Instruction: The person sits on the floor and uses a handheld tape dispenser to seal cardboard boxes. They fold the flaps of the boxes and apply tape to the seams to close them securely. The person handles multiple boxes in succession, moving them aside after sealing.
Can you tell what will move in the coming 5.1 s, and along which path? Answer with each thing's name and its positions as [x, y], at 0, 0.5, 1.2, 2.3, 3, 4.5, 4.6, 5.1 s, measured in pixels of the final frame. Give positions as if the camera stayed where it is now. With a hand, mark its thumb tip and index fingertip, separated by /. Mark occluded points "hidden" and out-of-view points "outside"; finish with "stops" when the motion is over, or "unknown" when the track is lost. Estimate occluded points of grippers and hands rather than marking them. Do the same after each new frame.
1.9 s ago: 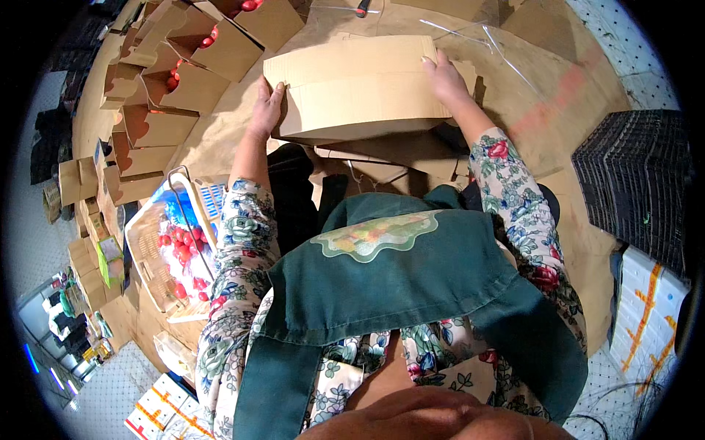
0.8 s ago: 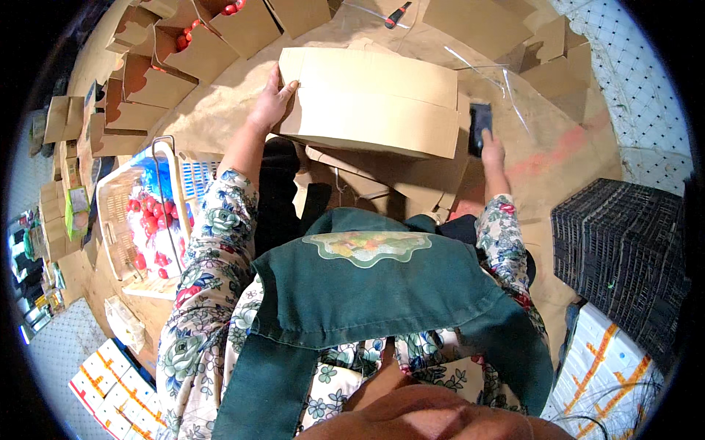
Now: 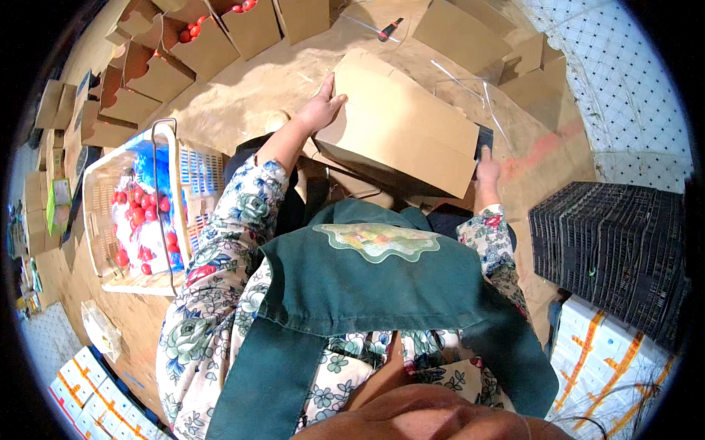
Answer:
brown cardboard box: [397, 126] [387, 132] [381, 132] [375, 135] [375, 135] [396, 142] stops
black handheld tape dispenser: [484, 143] [443, 118] [412, 117] [419, 121] [413, 129] [441, 140] [461, 154] [512, 208]
left hand: [344, 98]/[331, 76] [344, 101]/[329, 81] [348, 103]/[333, 80] [359, 99]/[362, 97] [311, 103]/[310, 109] [355, 79]/[331, 79] [352, 79]/[328, 79] [343, 81]/[315, 73]
right hand: [486, 147]/[481, 160] [469, 122]/[461, 118] [439, 118]/[431, 116] [440, 125]/[437, 126] [430, 132]/[438, 136] [449, 146]/[455, 143] [469, 161]/[474, 157] [521, 213]/[519, 210]

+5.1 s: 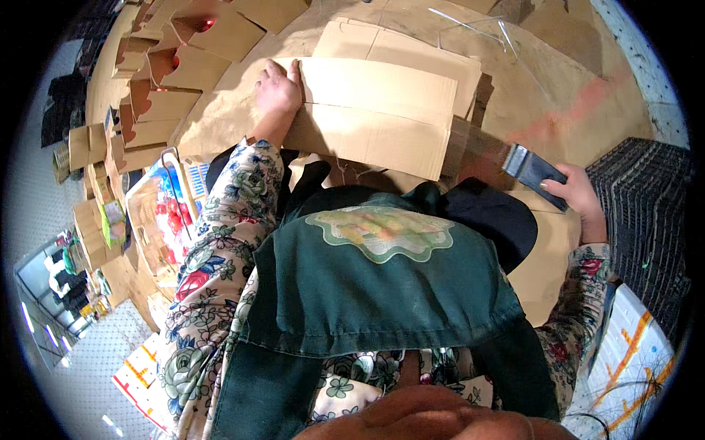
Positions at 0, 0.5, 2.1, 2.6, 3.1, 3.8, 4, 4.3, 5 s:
brown cardboard box: [369, 115] [371, 105] [357, 91] [357, 91] [357, 91] [357, 91] [357, 91] [357, 91] [378, 91]
black handheld tape dispenser: [536, 176] [472, 137] [499, 42] [444, 152] [439, 164] [462, 151] [459, 156] [454, 152] [482, 183]
left hand: [297, 64]/[271, 65] [297, 57]/[266, 52] [315, 166]/[332, 174] [394, 110]/[395, 147] [404, 112]/[403, 121] [335, 16]/[333, 16] [358, 52]/[357, 58] [360, 43]/[355, 48] [396, 47]/[371, 39]
right hand: [546, 184]/[546, 178] [469, 139]/[482, 136] [513, 51]/[517, 55] [487, 174]/[473, 134] [454, 191]/[453, 160] [469, 171]/[470, 153] [465, 167]/[468, 156] [459, 166]/[463, 158] [488, 193]/[488, 187]

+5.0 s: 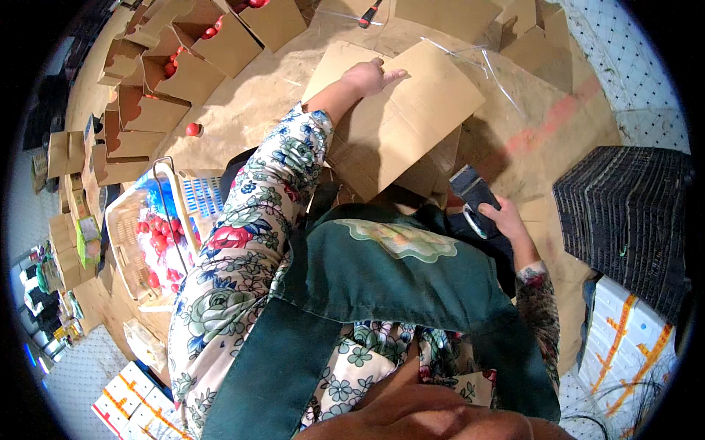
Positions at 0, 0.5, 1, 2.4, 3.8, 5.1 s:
brown cardboard box: [405, 115] [395, 120] [391, 141] [331, 78] hidden [664, 176]
black handheld tape dispenser: [475, 199] [456, 177] [455, 196] [516, 103] [482, 108] [342, 131]
brown cardboard box: [542, 236] [542, 236] [542, 236] [542, 236] [542, 236] [491, 245]
left hand: [406, 76]/[378, 66] [417, 76]/[401, 78] [383, 86]/[398, 93] [323, 130]/[329, 118] [464, 127]/[466, 123] [343, 150]/[344, 151]
right hand: [482, 207]/[479, 203] [455, 172]/[462, 180] [448, 145]/[449, 140] [541, 113]/[527, 104] [496, 157]/[500, 149] [524, 214]/[524, 213]

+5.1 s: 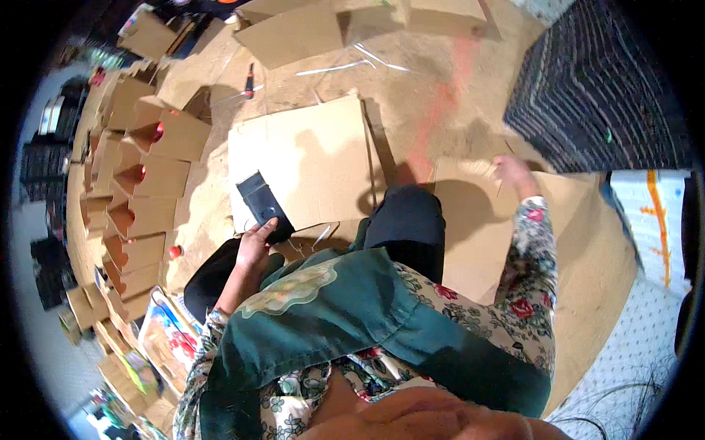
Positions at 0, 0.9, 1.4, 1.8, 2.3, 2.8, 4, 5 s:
black handheld tape dispenser: [264, 206] [154, 306] [140, 296] [126, 234] [231, 176] [265, 87] [265, 78] [260, 124]
brown cardboard box: [474, 225] [258, 312] [238, 308] [254, 298] [226, 336] [262, 291] [216, 197] [205, 217]
left hand: [273, 222]/[277, 221] [171, 305]/[174, 295] [158, 298]/[162, 285] [148, 245]/[158, 229] [274, 193]/[278, 179] [309, 196]/[279, 153] [278, 121]/[272, 115] [219, 105]/[229, 110]
right hand: [497, 171]/[496, 170] [286, 188]/[276, 171] [313, 166]/[294, 162] [315, 159]/[312, 163] [261, 209]/[256, 153] [268, 78]/[281, 38] [249, 94]/[267, 96] [236, 128]/[250, 127]

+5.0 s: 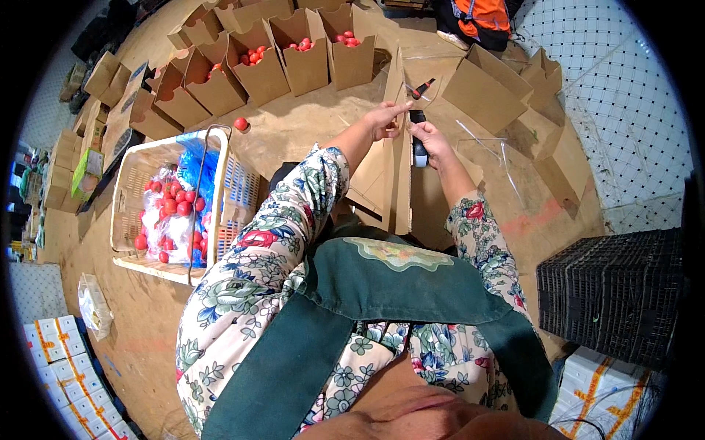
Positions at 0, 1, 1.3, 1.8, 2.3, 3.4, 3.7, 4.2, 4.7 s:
black handheld tape dispenser: [419, 134] [422, 140] [456, 114] [476, 147] [498, 155] [405, 164] [480, 170] [498, 195] [474, 180]
brown cardboard box: [399, 148] [398, 143] [410, 149] [410, 165] [417, 166] [417, 168] [413, 169] [415, 169] [400, 164]
left hand: [410, 103]/[403, 108] [402, 107]/[397, 104] [365, 103]/[355, 83] [334, 141]/[341, 120] [366, 164]/[361, 154] [344, 175]/[358, 151] [349, 178]/[363, 155] [365, 179]/[371, 155] [367, 177]/[368, 157]
right hand: [409, 124]/[411, 129] [415, 128]/[417, 132] [456, 138]/[460, 138] [480, 170]/[484, 168] [495, 174]/[499, 171] [411, 175]/[422, 159] [497, 188]/[506, 169] [489, 199]/[489, 196] [462, 186]/[466, 186]

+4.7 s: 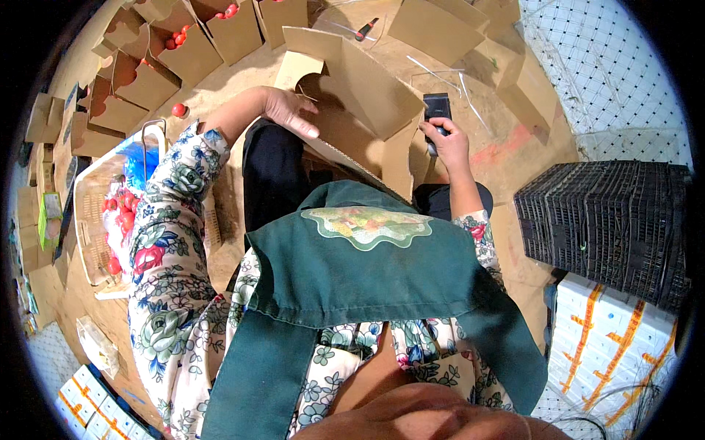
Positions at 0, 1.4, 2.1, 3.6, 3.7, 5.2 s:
black handheld tape dispenser: [437, 118] [463, 109] [443, 120] [453, 118] [453, 121] [493, 80]
brown cardboard box: [350, 112] [371, 93] [362, 98] [368, 106] [369, 108] [374, 112]
left hand: [315, 134]/[314, 111] [474, 148]/[445, 159] [453, 154]/[443, 158] [315, 118]/[310, 96] [314, 117]/[309, 97] [333, 108]/[310, 78]
right hand: [424, 125]/[429, 125] [443, 112]/[448, 115] [449, 104]/[440, 117] [426, 119]/[437, 131] [427, 120]/[437, 133] [495, 74]/[499, 74]

